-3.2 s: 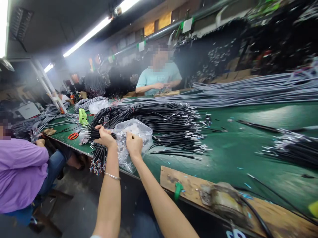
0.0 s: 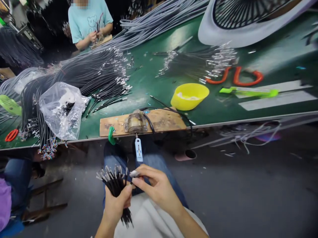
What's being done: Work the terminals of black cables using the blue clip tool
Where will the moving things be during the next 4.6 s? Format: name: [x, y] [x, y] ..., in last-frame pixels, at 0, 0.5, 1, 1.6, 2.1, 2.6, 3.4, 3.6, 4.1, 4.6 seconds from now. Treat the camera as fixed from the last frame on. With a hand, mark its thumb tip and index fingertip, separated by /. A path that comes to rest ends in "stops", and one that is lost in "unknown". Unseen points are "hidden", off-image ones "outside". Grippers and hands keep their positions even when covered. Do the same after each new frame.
bundle of short black cables: [118, 190] [125, 186] [126, 184] [119, 175] [118, 169] [121, 168] [127, 183] [127, 183] [128, 182] [123, 178]
left hand: [130, 184]/[129, 188] [135, 180]/[134, 183] [135, 179]/[135, 185] [138, 179]/[135, 178] [133, 167]/[131, 169] [139, 169]/[135, 171] unknown
right hand: [133, 175]/[131, 180] [137, 170]/[135, 179] [136, 170]/[136, 176] [142, 164]/[143, 169] [137, 136]/[133, 149] [145, 135]/[146, 153] [139, 167]/[138, 175] [141, 167]/[139, 174] [139, 167]/[139, 173] [142, 154]/[139, 160]

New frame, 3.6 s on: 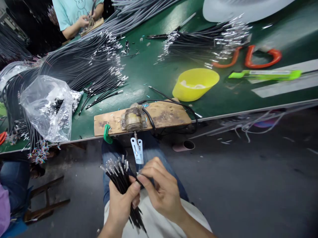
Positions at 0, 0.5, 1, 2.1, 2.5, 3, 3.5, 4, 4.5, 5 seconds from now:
bundle of short black cables: [125, 189] [126, 187] [120, 182] [118, 174] [120, 181] [124, 190] [123, 189] [124, 189] [127, 190] [124, 187]
left hand: [137, 182]/[135, 185] [137, 181]/[136, 186] [137, 179]/[133, 180] [138, 172]/[133, 173] [139, 181]/[134, 180] [134, 181]/[134, 181] [134, 180]/[129, 181] [137, 179]/[134, 182] [134, 179]/[135, 186] [137, 178]/[135, 186]
right hand: [140, 171]/[138, 179] [137, 171]/[138, 177] [141, 157]/[138, 162] [144, 137]/[132, 148] [144, 170]/[136, 172] [135, 171]/[135, 178] [138, 169]/[137, 179] [137, 169]/[139, 182] [139, 172]/[138, 176] [146, 172]/[144, 171]

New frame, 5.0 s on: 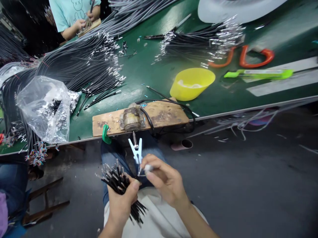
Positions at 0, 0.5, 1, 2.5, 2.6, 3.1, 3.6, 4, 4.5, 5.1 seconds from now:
bundle of short black cables: [123, 188] [124, 189] [124, 187] [114, 171] [114, 171] [120, 182] [125, 187] [127, 187] [127, 187] [122, 182]
left hand: [136, 179]/[134, 186] [135, 177]/[133, 186] [137, 178]/[132, 186] [137, 170]/[134, 171] [137, 170]/[134, 171] [135, 175]/[134, 174] [139, 178]/[135, 183] [134, 172]/[134, 176] [138, 175]/[135, 179] [137, 176]/[128, 175]
right hand: [145, 172]/[142, 171] [142, 172]/[144, 173] [140, 167]/[142, 163] [135, 133]/[127, 147] [141, 131]/[130, 149] [137, 164]/[139, 173] [136, 169]/[138, 182] [140, 167]/[136, 174] [141, 171]/[136, 178] [138, 169]/[140, 174]

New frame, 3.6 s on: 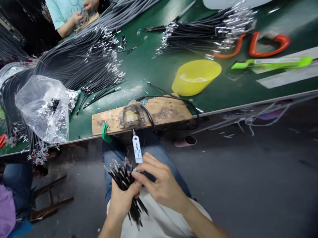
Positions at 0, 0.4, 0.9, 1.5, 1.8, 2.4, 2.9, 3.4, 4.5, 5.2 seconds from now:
bundle of short black cables: [126, 187] [128, 187] [128, 186] [123, 182] [122, 181] [120, 177] [115, 176] [119, 177] [127, 191] [123, 188]
left hand: [140, 177]/[136, 183] [135, 171]/[135, 175] [139, 175]/[136, 178] [138, 175]/[129, 174] [138, 172]/[132, 177] [141, 177]/[137, 178] [135, 170]/[129, 173] [138, 172]/[132, 173] [131, 175]/[133, 182] [139, 181]/[138, 184]
right hand: [137, 169]/[139, 181] [141, 167]/[137, 174] [142, 170]/[137, 177] [139, 168]/[140, 174] [136, 165]/[140, 174] [142, 173]/[144, 177] [136, 135]/[133, 148] [151, 144]/[142, 156] [135, 166]/[132, 174] [142, 173]/[139, 178]

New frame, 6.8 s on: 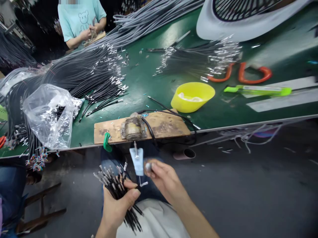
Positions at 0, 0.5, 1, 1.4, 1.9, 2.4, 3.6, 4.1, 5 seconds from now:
bundle of short black cables: [120, 193] [126, 202] [130, 207] [124, 194] [125, 195] [126, 195] [124, 197] [122, 194] [122, 193]
left hand: [136, 186]/[133, 186] [140, 192]/[137, 195] [136, 198]/[138, 196] [133, 187]/[134, 190] [132, 180]/[132, 185] [136, 185]/[133, 189] [132, 183]/[133, 191] [142, 190]/[136, 191] [141, 190]/[137, 187]
right hand: [151, 162]/[150, 172] [132, 179]/[130, 180] [135, 193]/[138, 201] [133, 182]/[132, 186] [138, 174]/[137, 185] [140, 175]/[141, 184] [144, 181]/[142, 182] [146, 165]/[140, 170] [146, 178]/[148, 188]

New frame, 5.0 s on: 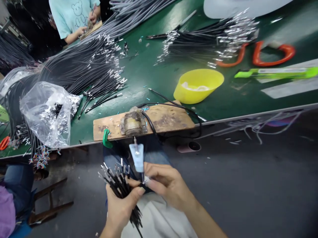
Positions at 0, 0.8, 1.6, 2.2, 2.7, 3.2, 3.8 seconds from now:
bundle of short black cables: [122, 190] [131, 201] [127, 195] [121, 191] [126, 194] [125, 189] [111, 191]
left hand: [142, 187]/[138, 184] [138, 186]/[137, 193] [140, 184]/[137, 190] [136, 184]/[134, 184] [133, 176]/[134, 186] [138, 178]/[135, 187] [133, 184]/[133, 187]
right hand: [146, 176]/[149, 185] [140, 180]/[139, 187] [145, 176]/[141, 182] [144, 174]/[141, 172] [143, 178]/[143, 183] [142, 183]/[142, 188] [138, 146]/[129, 156]

